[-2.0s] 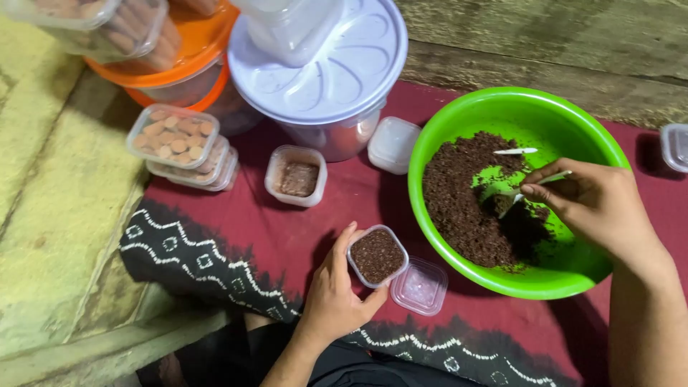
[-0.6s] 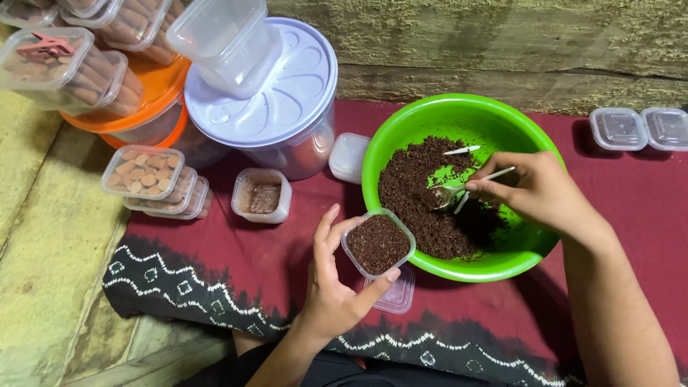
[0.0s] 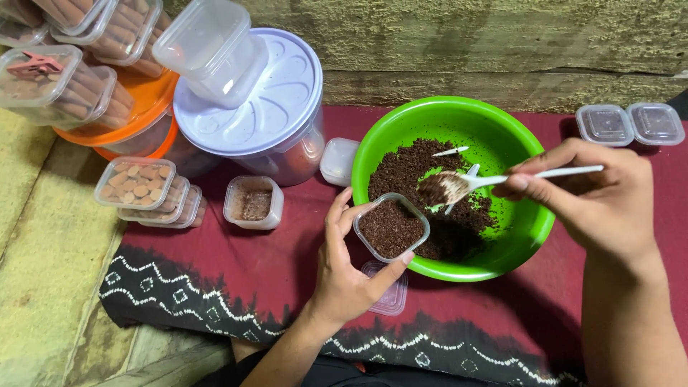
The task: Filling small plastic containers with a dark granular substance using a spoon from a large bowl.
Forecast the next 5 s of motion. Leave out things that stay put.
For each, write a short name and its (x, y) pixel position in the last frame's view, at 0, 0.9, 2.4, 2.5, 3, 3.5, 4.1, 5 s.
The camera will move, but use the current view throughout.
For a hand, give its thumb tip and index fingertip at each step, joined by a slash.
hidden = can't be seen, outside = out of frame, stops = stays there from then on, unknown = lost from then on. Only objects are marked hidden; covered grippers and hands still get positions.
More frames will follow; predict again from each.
white plastic spoon: (495, 181) (464, 226) (414, 273) (421, 261) (411, 280) (410, 283) (417, 260) (417, 272)
small clear square container full of dark granules: (391, 228) (387, 242) (379, 252) (375, 253) (380, 252) stops
left hand: (405, 257)/(345, 191) (406, 272)/(334, 203) (396, 283)/(326, 219) (399, 281)/(326, 219) (396, 286)/(326, 218) (396, 288)/(327, 222) (396, 279)/(322, 217) (394, 281)/(320, 217)
right hand: (512, 182)/(521, 175) (482, 243)/(494, 229) (418, 301)/(435, 287) (428, 291)/(446, 284) (425, 311)/(440, 298) (424, 316)/(437, 300) (426, 292)/(447, 285) (428, 300)/(450, 295)

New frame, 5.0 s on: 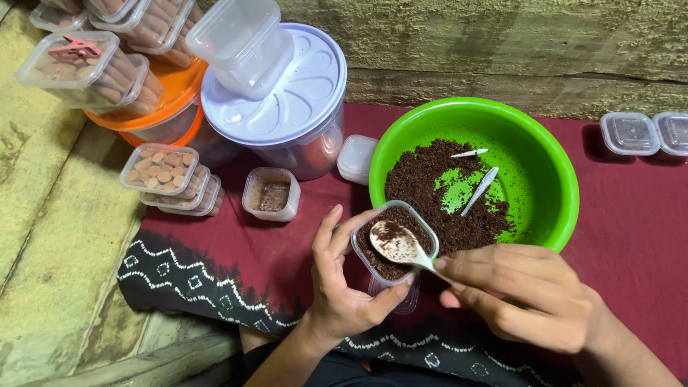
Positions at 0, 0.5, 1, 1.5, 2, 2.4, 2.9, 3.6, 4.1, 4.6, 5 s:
white plastic spoon: (433, 268) (426, 276) (436, 274) (428, 277) (440, 272) (453, 268) (497, 183) (474, 202) stops
small clear square container full of dark granules: (394, 243) (396, 247) (398, 248) (396, 248) (398, 249) (395, 250) (360, 253) (343, 248) (341, 250) (344, 253) (357, 275)
small clear square lid: (396, 293) (396, 293) (396, 293) (396, 293) (396, 293) (396, 293) (396, 293) (396, 293) (389, 282) (379, 304) (369, 281)
left hand: (408, 277)/(338, 209) (410, 279)/(339, 210) (411, 280)/(343, 213) (408, 281)/(341, 215) (413, 281)/(345, 215) (412, 281)/(342, 215) (374, 280)/(314, 225) (359, 270)/(311, 222) (358, 270)/(308, 223) (356, 275)/(309, 224) (358, 301)/(334, 229)
right hand: (444, 295)/(466, 292) (438, 302)/(448, 291) (447, 297)/(465, 293) (441, 297)/(452, 295) (449, 291)/(470, 290) (467, 288)/(498, 284) (502, 199)/(518, 193) (473, 210)/(478, 203) (379, 341)/(379, 315) (402, 346)/(387, 303) (384, 318)/(365, 279)

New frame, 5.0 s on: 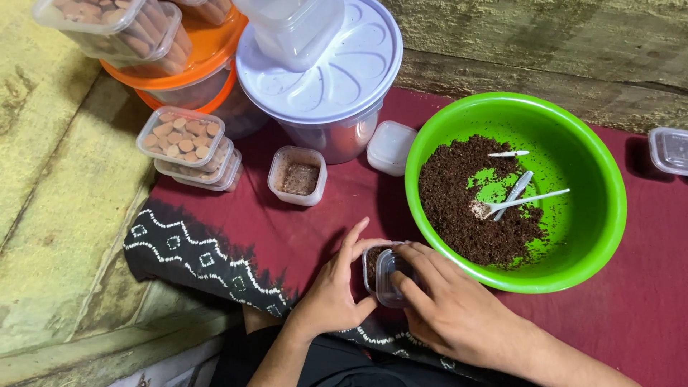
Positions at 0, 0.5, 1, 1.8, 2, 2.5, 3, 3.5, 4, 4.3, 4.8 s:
small clear square container full of dark granules: (385, 270) (389, 273) (389, 271) (387, 272) (388, 273) (388, 273) (384, 271) (253, 251) (181, 212) (189, 211) (189, 211)
small clear square lid: (396, 277) (392, 274) (389, 270) (387, 271) (388, 272) (388, 272) (384, 269) (253, 249) (179, 209) (188, 209) (188, 209)
left hand: (382, 297)/(366, 220) (385, 297)/(364, 218) (385, 299)/(364, 218) (388, 296)/(365, 219) (384, 298)/(364, 219) (381, 298)/(367, 217) (381, 294)/(377, 231) (275, 267)/(239, 238) (209, 218)/(158, 205) (224, 218)/(146, 207) (309, 203)/(297, 190)
right hand: (409, 316)/(395, 276) (403, 315)/(387, 275) (395, 307)/(382, 270) (413, 306)/(372, 275) (414, 307)/(372, 277) (408, 309)/(373, 278) (387, 306)/(361, 281) (384, 305)/(373, 255) (385, 303)/(365, 261) stops

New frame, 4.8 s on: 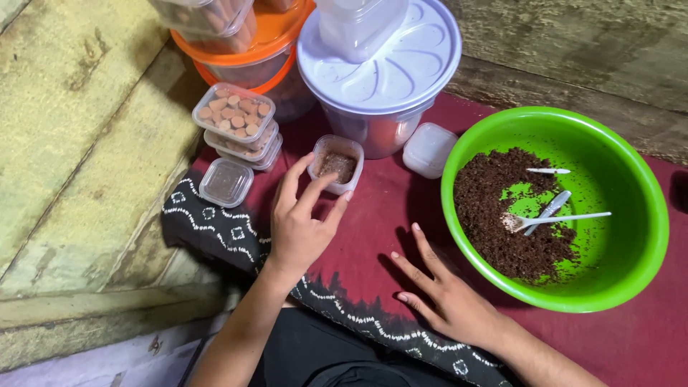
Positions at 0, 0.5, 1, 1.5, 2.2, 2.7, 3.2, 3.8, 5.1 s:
white plastic spoon: (553, 219) (553, 219) (553, 219) (553, 219) (553, 219) (548, 221) (547, 224) (542, 227) (516, 225)
small clear square container with brown residue: (337, 163) (336, 156) (384, 210) (400, 242) (396, 241) (405, 223) (623, 74) (607, 74) (492, 181)
left hand: (344, 191)/(335, 177) (345, 179)/(339, 177) (377, 240)/(375, 233) (398, 275)/(383, 257) (398, 271)/(383, 196) (404, 253)/(409, 197) (603, 128)/(620, 24) (587, 109)/(619, 37) (496, 212)/(490, 142)
right hand: (403, 299)/(391, 254) (405, 298)/(390, 256) (407, 297)/(396, 251) (412, 291)/(422, 234) (425, 354)/(417, 301) (590, 231)/(568, 211) (590, 239)/(560, 226) (572, 236)/(551, 227) (538, 232)/(534, 237)

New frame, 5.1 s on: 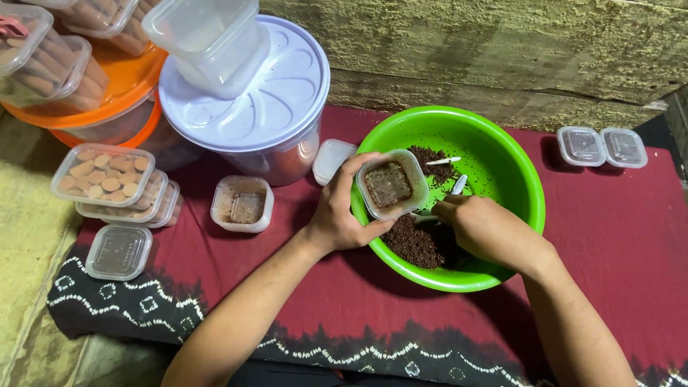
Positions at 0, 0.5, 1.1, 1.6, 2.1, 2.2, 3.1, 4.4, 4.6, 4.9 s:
white plastic spoon: (427, 217) (444, 210) (496, 186) (478, 189) (445, 209) (431, 229) (352, 313) (353, 304) (351, 301) (353, 296)
small clear square container with brown residue: (391, 185) (393, 189) (398, 184) (417, 200) (400, 225) (382, 246) (337, 282) stops
left hand: (399, 215)/(374, 152) (394, 220)/(370, 162) (404, 212)/(378, 158) (419, 232)/(401, 172) (401, 253)/(378, 194) (389, 271)/(360, 213) (333, 315)/(321, 260) (332, 310)/(322, 253) (335, 308)/(322, 252) (337, 306)/(322, 251)
right hand: (446, 220)/(444, 225) (475, 217)/(445, 205) (543, 198)/(511, 185) (514, 201)/(492, 192) (479, 217)/(463, 211) (461, 237)/(449, 226) (355, 325)/(351, 311) (359, 323)/(358, 310) (355, 321)/(355, 308) (355, 314)/(356, 303)

